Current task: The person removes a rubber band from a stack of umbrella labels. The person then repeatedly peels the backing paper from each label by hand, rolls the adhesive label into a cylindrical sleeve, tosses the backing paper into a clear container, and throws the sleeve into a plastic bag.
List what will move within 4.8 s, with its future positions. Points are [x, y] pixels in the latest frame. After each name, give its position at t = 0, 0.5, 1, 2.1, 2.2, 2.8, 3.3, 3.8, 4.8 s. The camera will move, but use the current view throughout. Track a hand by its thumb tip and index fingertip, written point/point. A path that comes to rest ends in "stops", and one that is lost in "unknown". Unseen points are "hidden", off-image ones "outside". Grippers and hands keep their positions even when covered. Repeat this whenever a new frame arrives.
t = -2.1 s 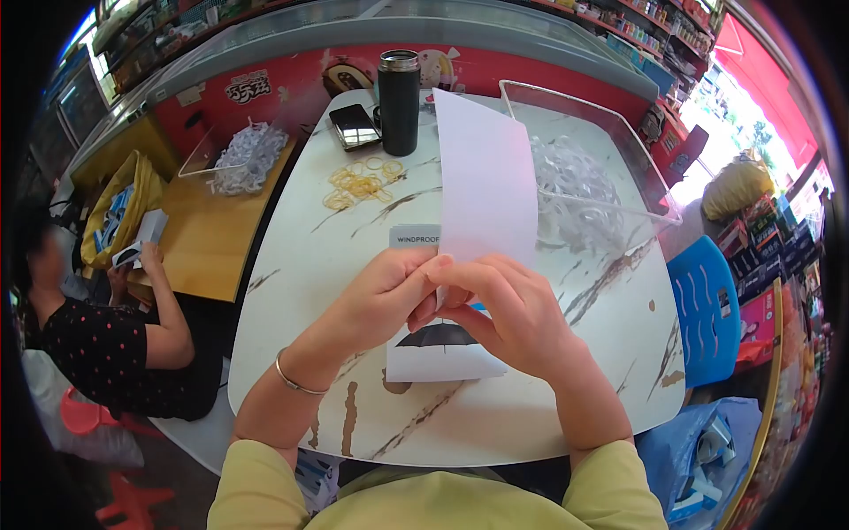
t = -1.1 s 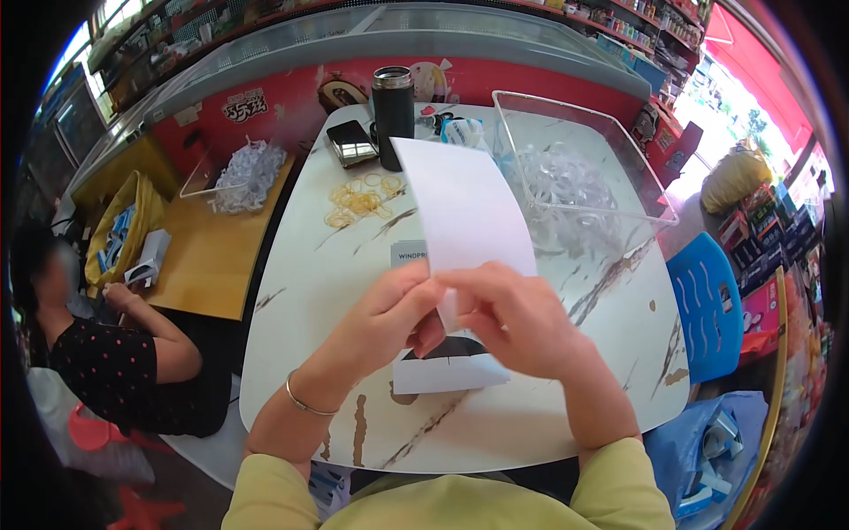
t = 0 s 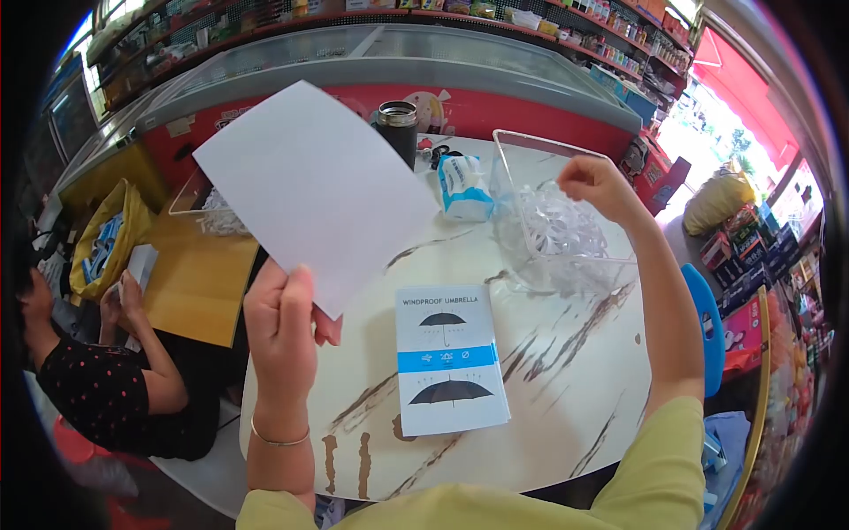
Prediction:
umbrella label sheet: [316, 189] [298, 181] [308, 180] [340, 184] [347, 187] [357, 191] [375, 202] [454, 284] [451, 362]
left hand: [299, 266]/[326, 275] [285, 267]/[311, 262] [291, 266]/[316, 260] [321, 270]/[346, 272] [323, 272]/[349, 276] [329, 274]/[357, 277] [351, 292]/[373, 275] [425, 348]/[443, 326] [383, 361]/[424, 345]
right hand: [565, 194]/[562, 191] [548, 237]/[539, 224] [560, 236]/[564, 227] [578, 211]/[570, 198] [573, 210]/[564, 197] [594, 248]/[585, 249] [589, 152]/[582, 130] [477, 378]/[465, 371] [486, 404]/[479, 391]

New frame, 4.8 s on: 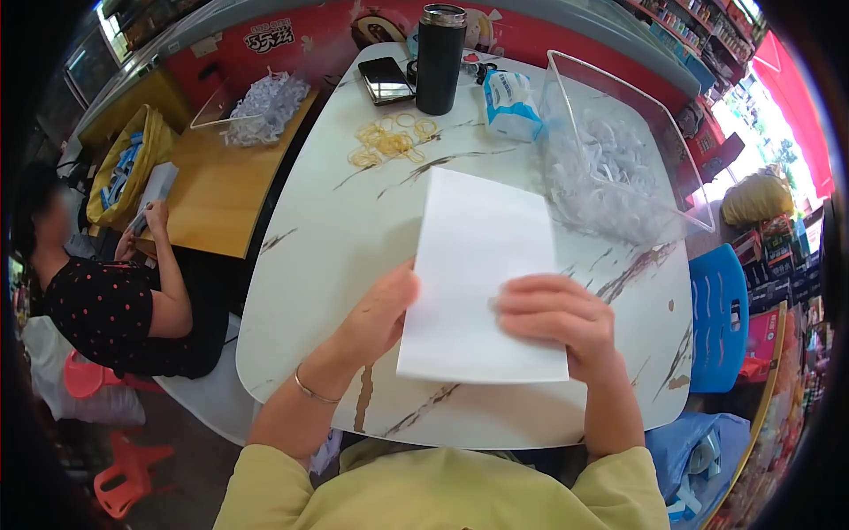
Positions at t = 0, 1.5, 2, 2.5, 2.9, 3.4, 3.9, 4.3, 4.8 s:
umbrella label sheet: [483, 278] [512, 278] [521, 269] [516, 276] [523, 277] [520, 278] stops
left hand: [399, 265]/[452, 255] [479, 293]/[500, 259] [452, 268]/[477, 240] [447, 275]/[473, 251] [456, 293]/[479, 260] [453, 290]/[473, 258] [451, 284]/[472, 256] stops
right hand: [517, 338]/[513, 320] [548, 299]/[550, 279] [557, 287]/[556, 272] stops

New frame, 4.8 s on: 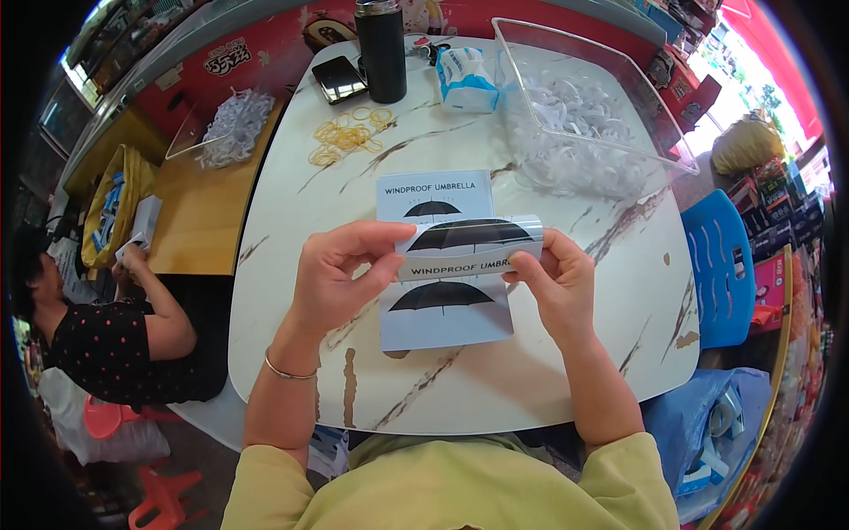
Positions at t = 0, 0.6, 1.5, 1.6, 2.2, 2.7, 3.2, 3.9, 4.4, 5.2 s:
umbrella label sheet: [468, 248] [467, 249] [471, 239] [479, 241] [486, 251] [469, 241] [469, 245] [466, 246] [723, 294] hidden
umbrella label sheet: [440, 284] [440, 284] [440, 284] [440, 284] [440, 284] [440, 284] [440, 284] [440, 284] [440, 284] [473, 279]
left hand: [394, 263]/[409, 230] [393, 261]/[409, 230] [410, 269]/[421, 246] [421, 276]/[435, 254] [430, 288]/[444, 253] [419, 270]/[408, 212] [414, 257]/[412, 216] [415, 265]/[401, 213] [445, 327]/[430, 231] [428, 314]/[445, 298]
right hand: [515, 254]/[511, 237] [511, 255]/[509, 239] [511, 250]/[517, 226] [506, 254]/[521, 215] [517, 245]/[564, 189] [546, 232]/[563, 194] [540, 237]/[553, 194] [513, 262]/[545, 201] [748, 307]/[755, 251] [517, 339]/[523, 287]

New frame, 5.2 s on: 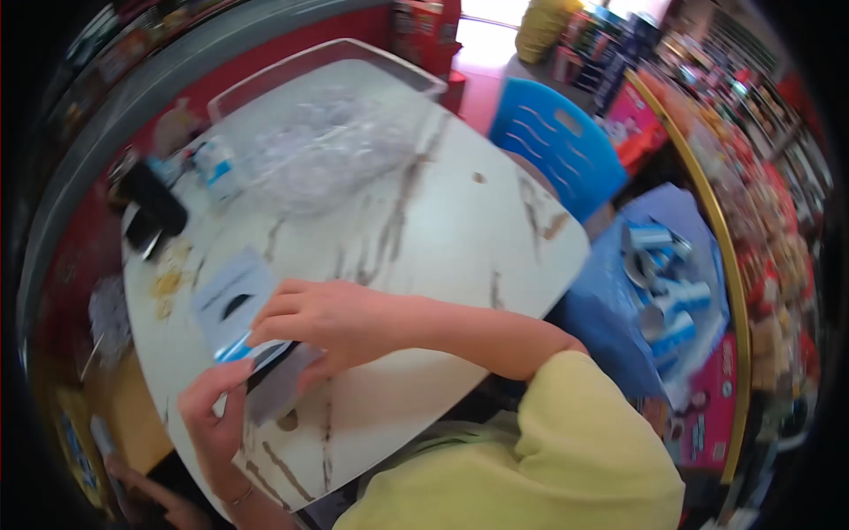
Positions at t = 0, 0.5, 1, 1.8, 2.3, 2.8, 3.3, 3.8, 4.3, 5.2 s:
umbrella label sheet: [259, 344] [225, 270] [223, 270] [213, 280] [213, 279] [193, 280] [166, 292] [173, 282] [155, 281] [152, 284]
left hand: [243, 391]/[243, 373] [212, 378]/[212, 371] [205, 376]/[207, 343] [188, 366]/[196, 339] [192, 367]/[203, 345] [161, 361]/[172, 339] [144, 362]/[150, 341] [153, 361]/[161, 336] [141, 367]/[151, 380] [142, 362]/[153, 396]
right hand: [303, 371]/[263, 336] [196, 261]/[190, 220] [204, 246]/[198, 188] [223, 398]/[191, 403] [219, 403]/[184, 399] [209, 285]/[177, 277] [273, 83]/[271, 73] unknown

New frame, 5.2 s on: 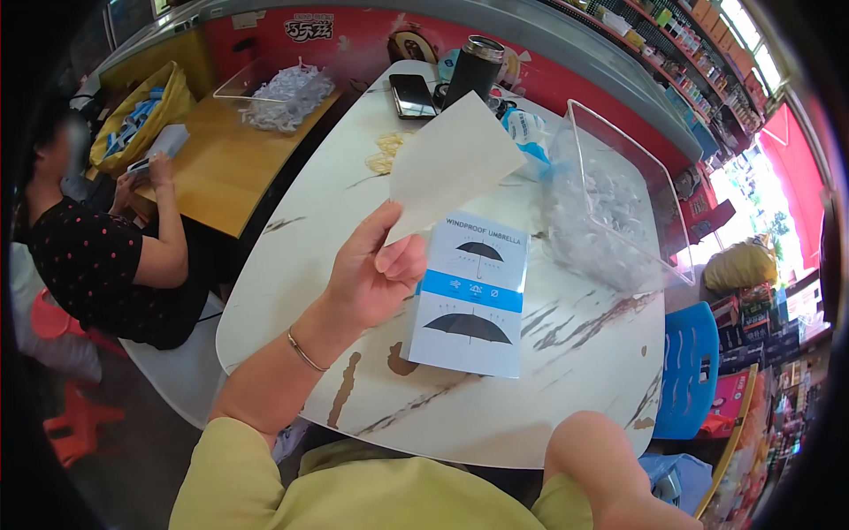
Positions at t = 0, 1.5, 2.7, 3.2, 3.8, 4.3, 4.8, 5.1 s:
umbrella label sheet: [448, 162] [499, 304] [502, 309] [530, 292] [526, 300] stops
left hand: [392, 202]/[381, 243] [399, 218]/[491, 243] [462, 317]/[493, 285] [470, 280]/[480, 254] [469, 302]/[481, 276] [467, 295]/[478, 276] stops
right hand: outside [518, 375]/[516, 365] [535, 326]/[540, 306] [554, 318]/[561, 303] [551, 318]/[558, 302] stops

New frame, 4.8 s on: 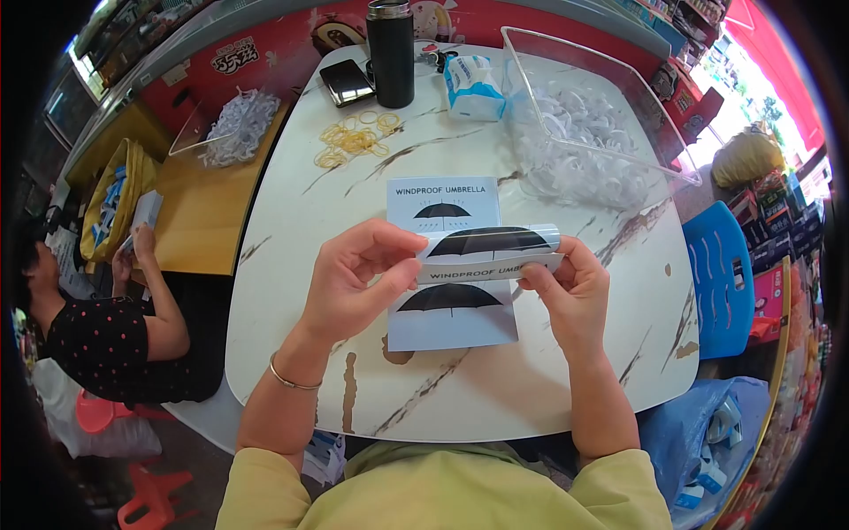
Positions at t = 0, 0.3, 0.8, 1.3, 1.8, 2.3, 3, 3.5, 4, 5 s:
umbrella label sheet: [488, 253] [487, 254] [485, 253] [484, 253] [484, 256] [484, 255] [489, 246] [511, 257] [490, 254] [757, 310]
left hand: [410, 267]/[420, 249] [410, 265]/[418, 248] [411, 263]/[418, 251] [409, 259]/[413, 246] [410, 262]/[415, 251] [410, 263]/[415, 252] [418, 272]/[427, 256] [453, 308]/[471, 297] [442, 278]/[426, 225] [452, 379]/[471, 278]
right hand: [525, 268]/[531, 244] [524, 269]/[532, 244] [526, 267]/[531, 243] [530, 261]/[529, 246] [528, 260]/[529, 247] [528, 263]/[529, 250] [534, 258]/[540, 246] [510, 272]/[565, 226] [546, 264]/[556, 257] [762, 294]/[767, 256]

